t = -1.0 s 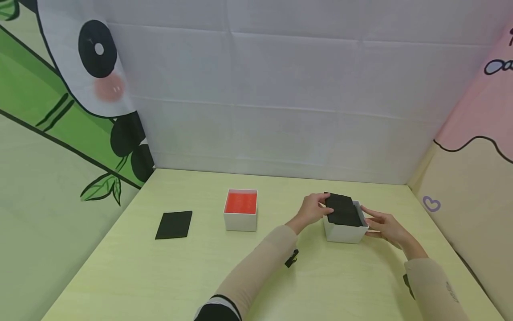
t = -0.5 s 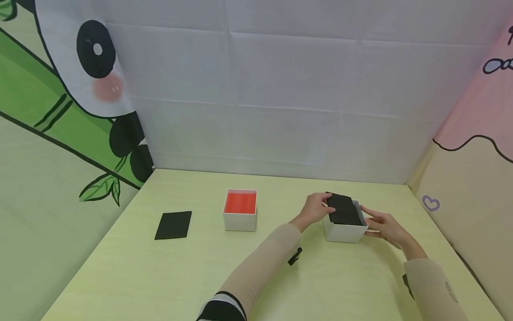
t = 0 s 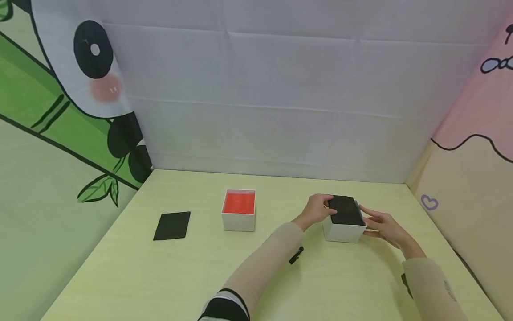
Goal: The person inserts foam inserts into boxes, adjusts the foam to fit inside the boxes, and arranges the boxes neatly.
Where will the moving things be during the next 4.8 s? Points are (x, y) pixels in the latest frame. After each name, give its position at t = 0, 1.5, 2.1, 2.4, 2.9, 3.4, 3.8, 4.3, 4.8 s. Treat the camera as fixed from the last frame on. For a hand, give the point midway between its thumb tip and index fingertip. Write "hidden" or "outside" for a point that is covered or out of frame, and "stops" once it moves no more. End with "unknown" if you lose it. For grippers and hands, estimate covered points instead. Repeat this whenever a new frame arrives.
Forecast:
left hand: (327, 203) (330, 212) (343, 209) (344, 211) (342, 213) (339, 215) (330, 216) (329, 215) (335, 215)

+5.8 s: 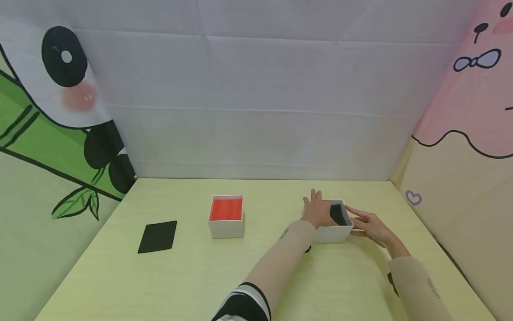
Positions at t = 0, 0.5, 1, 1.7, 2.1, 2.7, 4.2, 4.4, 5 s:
left hand: (327, 216) (329, 217) (327, 213) (312, 215) (306, 223) (293, 233) (250, 251) (240, 253) (209, 255)

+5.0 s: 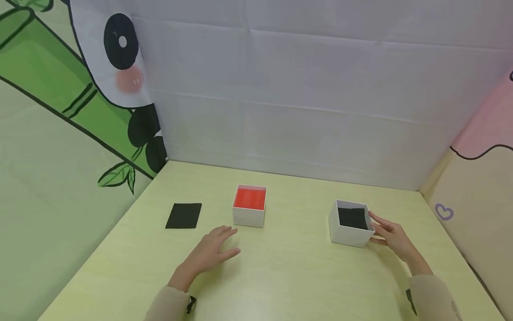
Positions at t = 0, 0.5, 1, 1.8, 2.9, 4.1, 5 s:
left hand: (231, 240) (209, 228) (192, 215) (183, 210) (178, 212) (173, 210) (173, 209)

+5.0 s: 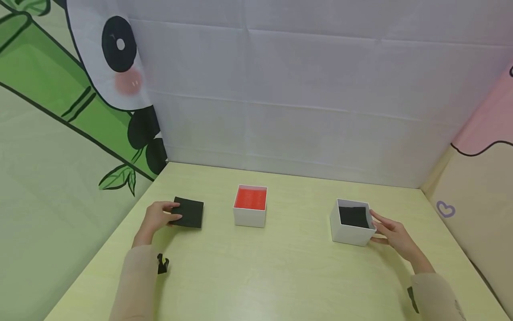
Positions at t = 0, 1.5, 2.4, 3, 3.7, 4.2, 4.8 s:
black square foam insert: (187, 212) (196, 201) (213, 189) (232, 194) (258, 216) (276, 224) (303, 221)
left hand: (174, 210) (182, 198) (198, 187) (215, 192) (241, 212) (258, 220) (282, 215)

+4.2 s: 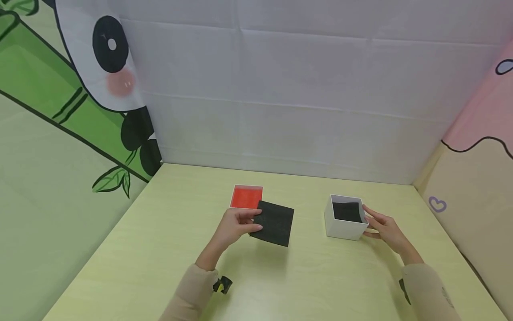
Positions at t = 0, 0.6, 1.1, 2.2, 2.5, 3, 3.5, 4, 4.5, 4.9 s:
black square foam insert: (272, 223) (299, 219) (317, 210) (340, 204) (344, 205) (348, 206) stops
left hand: (254, 219) (278, 214) (297, 205) (323, 198) (327, 199) (330, 203) (332, 209) (336, 203) (336, 208) (340, 207)

